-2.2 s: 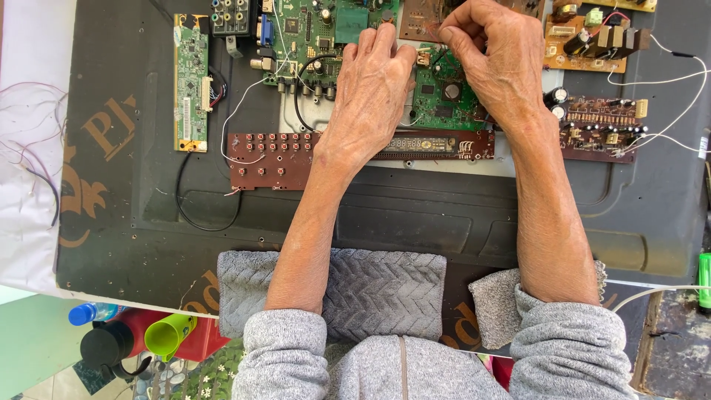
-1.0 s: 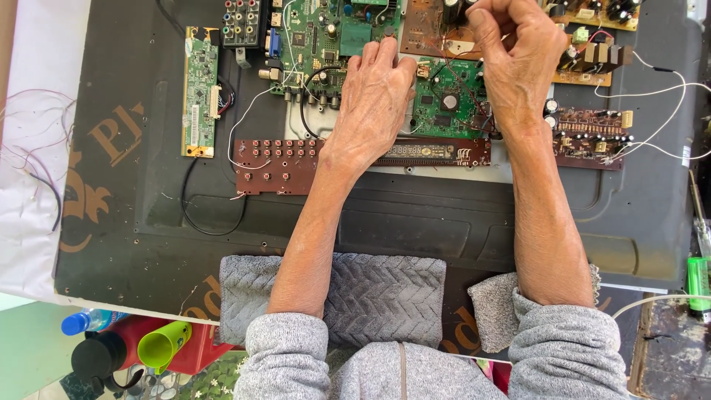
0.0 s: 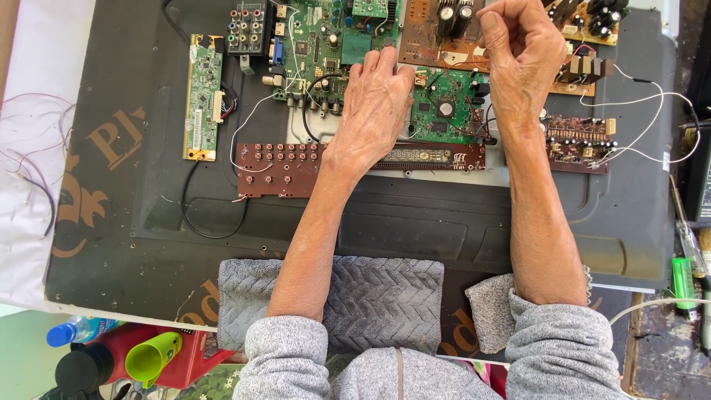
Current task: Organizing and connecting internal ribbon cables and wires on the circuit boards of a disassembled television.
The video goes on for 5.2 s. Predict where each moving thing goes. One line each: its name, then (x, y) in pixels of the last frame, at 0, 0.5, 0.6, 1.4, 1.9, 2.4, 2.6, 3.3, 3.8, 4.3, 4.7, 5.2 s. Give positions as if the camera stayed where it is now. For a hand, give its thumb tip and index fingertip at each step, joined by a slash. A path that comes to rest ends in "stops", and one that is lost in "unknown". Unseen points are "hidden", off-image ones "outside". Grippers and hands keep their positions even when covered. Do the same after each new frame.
left hand: (394, 94)/(396, 97) (397, 94)/(396, 96) (396, 95)/(397, 95) (402, 94)/(398, 92) (404, 99)/(402, 83) (408, 100)/(398, 92) (410, 100)/(398, 100) (409, 100)/(403, 89) (409, 91)/(409, 90) (441, 50)/(438, 53) (473, 6)/outside (473, 25)/(463, 9)
right hand: (488, 8)/(483, 19) (485, 13)/(478, 22) (482, 14)/(477, 22) (402, 137)/(398, 138) (357, 334)/(361, 320) (418, 238)/(397, 219) (493, 149)/(480, 142) (351, 340)/(348, 338) (349, 344)/(351, 354) (354, 343)/(353, 356) (353, 340)/(347, 351) (351, 337)/(341, 351)

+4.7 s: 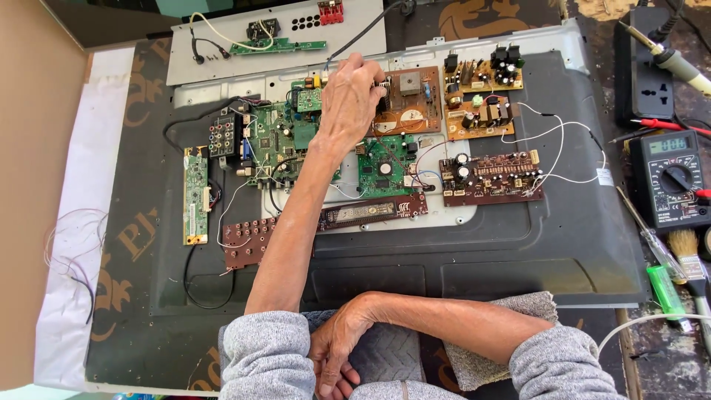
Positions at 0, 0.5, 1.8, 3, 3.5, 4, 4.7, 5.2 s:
left hand: (382, 90)/(378, 83) (388, 102)/(376, 93) (406, 127)/(391, 121) (369, 98)/(358, 91) (376, 108)/(374, 91) (374, 107)/(378, 96) stops

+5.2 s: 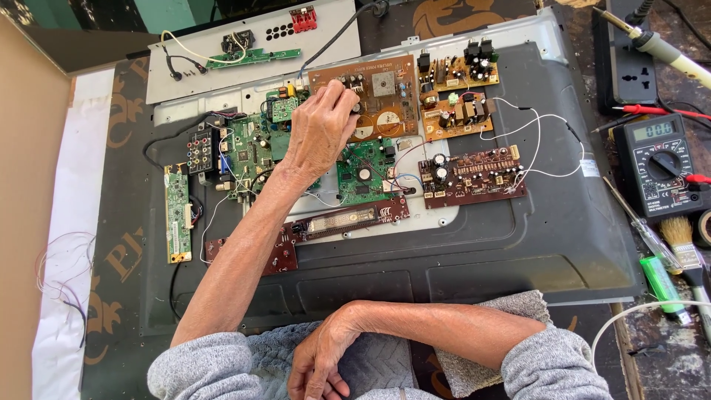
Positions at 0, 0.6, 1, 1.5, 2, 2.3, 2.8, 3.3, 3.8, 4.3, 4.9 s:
left hand: (352, 111)/(350, 107) (351, 113)/(350, 109) (347, 110)/(349, 112) (348, 109)/(350, 111) (350, 110)/(350, 107) (355, 113)/(350, 102) (357, 109)/(353, 93) (354, 109)/(355, 94) (364, 131)/(363, 113) (339, 136)/(336, 125) (247, 143)/(256, 126)
right hand: outside outside outside outside (310, 399)/outside outside outside outside outside/(329, 396) (341, 397)/(342, 392) (330, 390)/(339, 385)

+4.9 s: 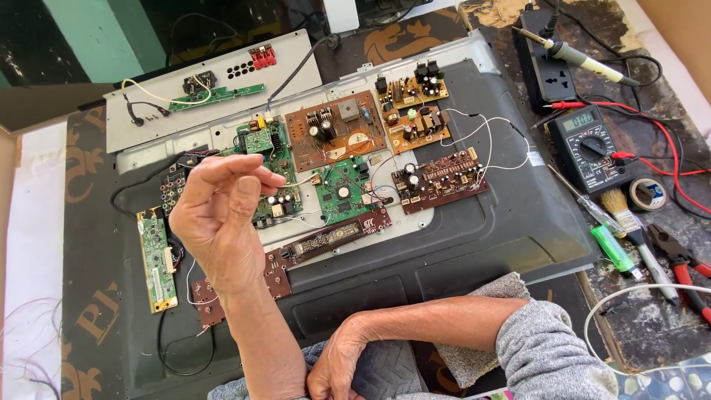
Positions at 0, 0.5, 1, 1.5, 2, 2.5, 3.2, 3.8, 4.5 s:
thin white wire: (306, 222) (306, 222) (306, 222) (306, 222) (306, 222) (306, 222) (278, 222) (269, 230) (257, 231)
left hand: (250, 178)/(254, 161) (62, 204)/(93, 211) (223, 194)/(213, 188) (276, 193)/(260, 198) (261, 208)/(260, 190) (244, 197)/(245, 193) (221, 195)/(228, 186) (222, 221)/(233, 211) (219, 217)/(225, 214)
right hand: outside outside outside outside outside (279, 359)/(285, 359) (292, 224)/(294, 218) (297, 220)/(284, 227) (290, 221)/(285, 223)

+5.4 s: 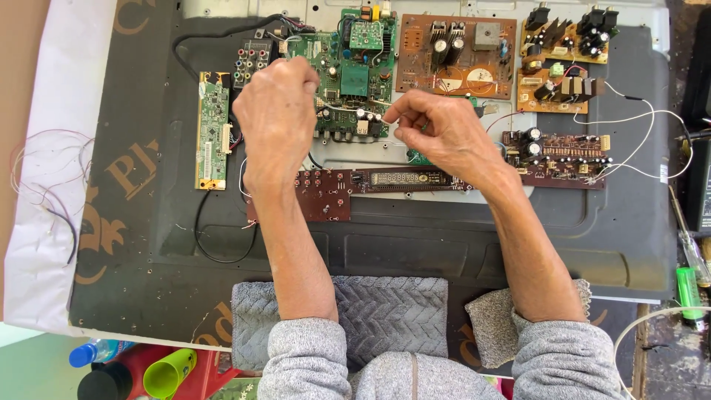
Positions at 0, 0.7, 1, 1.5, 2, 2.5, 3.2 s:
thin white wire: (350, 109) (326, 147) (334, 160) (380, 154) stops
left hand: (308, 81)/(314, 81) (279, 85)/(288, 84) (301, 109)/(301, 113) (306, 89)/(298, 74) (351, 71)/(348, 56) (360, 76)/(356, 62) (367, 75)/(365, 60)
right hand: (400, 130)/(391, 125) (384, 151)/(376, 154) (379, 157)/(379, 153) (476, 100)/(472, 102) outside (710, 131)/outside unknown

